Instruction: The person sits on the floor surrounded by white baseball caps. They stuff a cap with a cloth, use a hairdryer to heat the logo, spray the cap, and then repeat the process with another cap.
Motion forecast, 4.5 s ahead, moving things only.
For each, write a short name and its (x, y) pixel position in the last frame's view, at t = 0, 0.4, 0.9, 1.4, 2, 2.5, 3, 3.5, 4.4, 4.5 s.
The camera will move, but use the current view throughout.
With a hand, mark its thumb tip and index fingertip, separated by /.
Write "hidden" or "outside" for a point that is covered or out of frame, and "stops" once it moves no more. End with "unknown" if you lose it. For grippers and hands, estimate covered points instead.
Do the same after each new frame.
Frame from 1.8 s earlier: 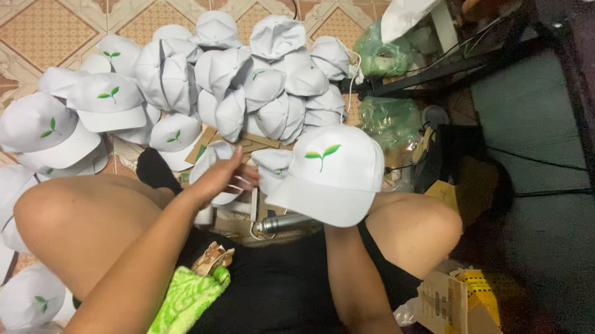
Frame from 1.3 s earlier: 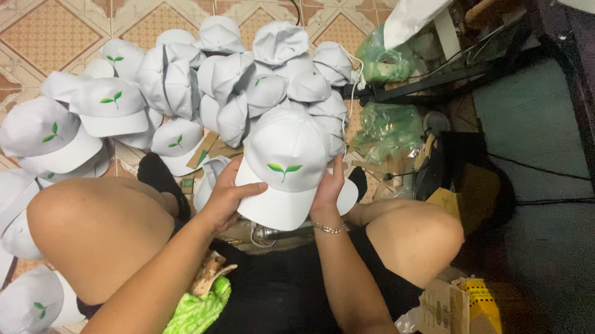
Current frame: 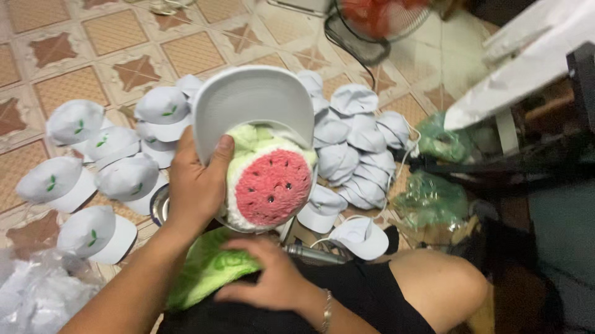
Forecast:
white cap with green sprout logo: (255, 130) (216, 161) (238, 207) (254, 211) (247, 212) (241, 221) (214, 236) (198, 234) stops
watermelon plush toy: (268, 181) (236, 201) (244, 250) (233, 270) (220, 293) (213, 301) (203, 313) (193, 314) (212, 307) (212, 304)
green patterned cloth: (212, 269) (230, 284) (369, 232) (251, 259) (239, 245) (223, 261) (228, 270) (224, 262) stops
brown patterned cloth: (213, 258) (175, 283) (315, 196) (281, 215) (281, 223) (270, 221) (274, 220) (261, 209) (268, 234) (261, 236)
left hand: (229, 136)/(225, 130) (182, 166)/(192, 167) (206, 194)/(212, 183) (230, 217)/(233, 185) (212, 207)/(237, 196) (189, 221)/(213, 209) (179, 228)/(243, 182) (155, 238)/(182, 192) (153, 254)/(177, 204) (158, 253)/(181, 204)
right hand: (226, 298)/(227, 251) (255, 296)/(250, 274) (323, 219)/(322, 187) (245, 268)/(240, 250) (224, 287)/(222, 271) (210, 280)/(202, 255) (229, 261)/(229, 225) (221, 268)/(230, 229) (272, 225)/(273, 210) (266, 237)/(261, 221)

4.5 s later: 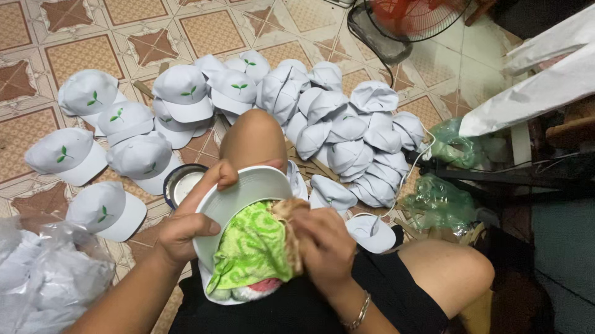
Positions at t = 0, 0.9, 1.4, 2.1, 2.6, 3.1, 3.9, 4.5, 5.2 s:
white cap with green sprout logo: (246, 221) (260, 204) (262, 197) (273, 244) (281, 216) (291, 194) stops
watermelon plush toy: (256, 289) (249, 276) (240, 261) (252, 263) (260, 264) (261, 251) (272, 256) stops
green patterned cloth: (251, 249) (255, 232) (256, 191) (256, 227) (255, 253) (288, 193) (276, 210) (288, 194) (274, 196)
brown patterned cloth: (292, 227) (296, 197) (292, 208) (291, 241) (290, 267) (314, 210) (297, 224) (317, 209) (288, 226)
left hand: (207, 232)/(229, 186) (243, 217)/(250, 174) (236, 194)/(245, 166) (257, 241)/(226, 185) (249, 224)/(244, 185) (259, 208)/(249, 207) (252, 212)/(240, 217) (258, 225)/(245, 227) (248, 230)/(230, 225)
right hand: (295, 228)/(292, 212) (267, 259)/(272, 222) (237, 242)/(239, 232) (286, 245)/(318, 192) (298, 231)/(328, 200) (265, 239)/(261, 213) (290, 225)/(293, 205) (259, 219)/(268, 218) (302, 219)/(334, 177)

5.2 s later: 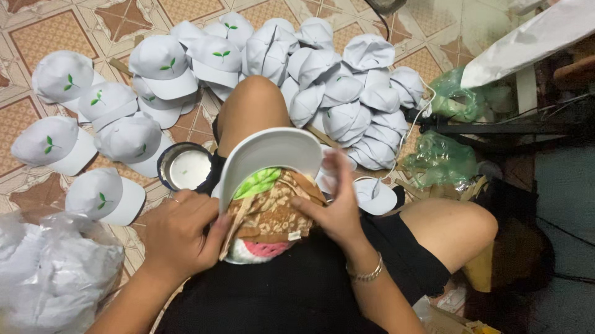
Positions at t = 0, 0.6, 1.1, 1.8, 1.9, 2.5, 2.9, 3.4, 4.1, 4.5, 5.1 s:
white cap with green sprout logo: (271, 181) (275, 230) (306, 198) (315, 78) (307, 78) (295, 73) (293, 70) (288, 63) (302, 31) (324, 42) (346, 67)
white baseball cap: hidden hidden hidden (288, 136) (288, 136) (282, 166) (299, 137) (320, 100) hidden hidden hidden
white handheld steamer (hairdryer-like): hidden hidden hidden (260, 199) (260, 199) (260, 199) (260, 199) (272, 187) (344, 161) (455, 147) (421, 143)
left hand: (234, 221)/(214, 218) (241, 227)/(229, 157) (274, 188)/(275, 172) (287, 80)/(301, 73) (287, 73)/(297, 69) (281, 78)/(284, 74) (281, 75)/(283, 71) (274, 73)/(275, 66) (278, 44)/(286, 33) (302, 52)/(311, 37) (322, 77)/(332, 67)
right hand: (289, 203)/(319, 155) (323, 208)/(339, 182) (298, 185)/(325, 144) (331, 113)/(363, 88) (335, 138)/(350, 130) (290, 190)/(295, 187) (299, 148)/(308, 144) (264, 183)/(273, 165) (348, 161)/(358, 153) (449, 142)/(438, 136) (409, 127)/(407, 131)

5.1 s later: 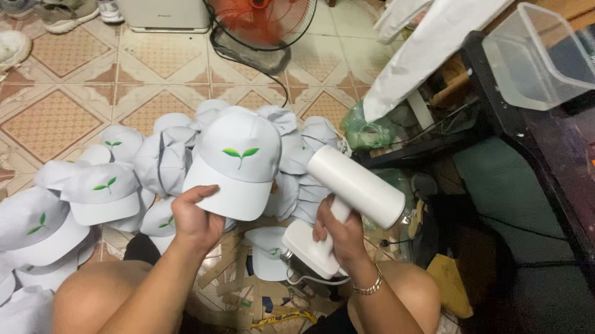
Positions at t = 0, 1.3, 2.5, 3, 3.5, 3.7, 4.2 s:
white cap with green sprout logo: (236, 162) (249, 175) (248, 171) (251, 175) (250, 181) (251, 179) (246, 176)
white handheld steamer (hairdryer-like): (344, 204) (317, 215) (318, 209) (322, 205) (319, 209) (328, 201) (323, 206)
left hand: (212, 188)/(222, 164) (224, 194)/(241, 177) (220, 195)/(236, 173) (225, 198)/(242, 179) (225, 198)/(242, 181) (225, 198)/(241, 181) (222, 197)/(237, 179)
right hand: (322, 207)/(323, 209) (301, 222)/(302, 217) (298, 224)/(301, 216) (304, 218)/(305, 212) (304, 222)/(305, 218) (310, 217)/(310, 209) (304, 222)/(306, 215)

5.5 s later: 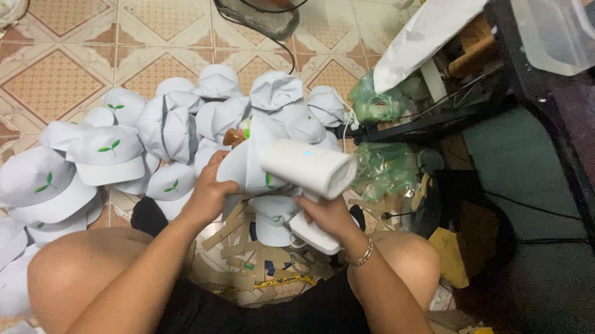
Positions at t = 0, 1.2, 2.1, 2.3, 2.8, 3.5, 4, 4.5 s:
white cap with green sprout logo: (253, 158) (258, 171) (253, 171) (252, 167) (242, 164) (248, 183) (247, 173) (240, 169)
watermelon plush toy: (244, 125) (250, 138) (243, 138) (240, 135) (233, 134) (253, 146) hidden hidden
green patterned cloth: hidden (261, 149) (253, 151) (251, 149) (251, 151) (250, 155) (242, 145) (231, 141)
brown patterned cloth: (232, 138) (227, 156) (224, 158) (220, 157) (213, 157) (233, 156) (223, 147) (215, 148)
white handheld steamer (hairdryer-like): (311, 184) (315, 183) (309, 179) (315, 171) (308, 175) (319, 182) (329, 174) (310, 186)
left hand: (238, 188)/(243, 164) (234, 207)/(251, 173) (231, 209)/(245, 174) (227, 206)/(244, 172) (228, 202)/(248, 161) (213, 213)/(233, 189) (212, 209)/(229, 182) (227, 187)/(231, 169)
right hand: (302, 196)/(305, 184) (303, 202)/(302, 190) (306, 200)/(300, 191) (303, 191)/(300, 182) (298, 195)/(294, 185) (312, 203)/(308, 193) (319, 200)/(313, 190) (304, 202)/(300, 190)

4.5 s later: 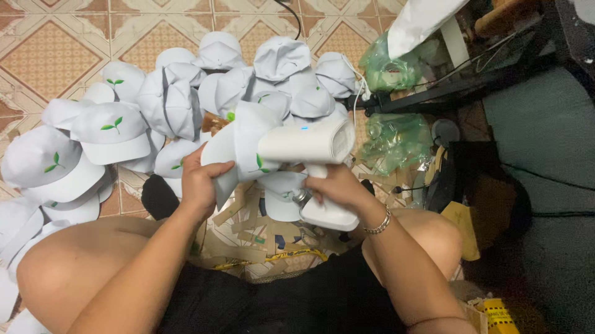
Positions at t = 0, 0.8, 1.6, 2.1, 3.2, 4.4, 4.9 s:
white cap with green sprout logo: (242, 147) (241, 141) (244, 145) (237, 142) (240, 141) (257, 137) (282, 127)
brown patterned cloth: (214, 124) (208, 120) (215, 125) (205, 123) hidden (293, 179) (282, 184)
white handheld steamer (hairdryer-like): (314, 163) (318, 161) (322, 153) (315, 167) (317, 165) (372, 145) (375, 143)
left hand: (228, 165)/(232, 147) (226, 164)/(228, 143) (232, 174)/(235, 159) (223, 170)/(227, 147) (206, 160)/(220, 140) (197, 158)/(230, 136) (175, 155)/(246, 126)
right hand: (309, 180)/(304, 168) (310, 180)/(306, 170) (313, 178)/(309, 167) (309, 185)/(303, 172) (309, 178)/(312, 165) (347, 147)/(347, 139) (347, 146)/(351, 137)

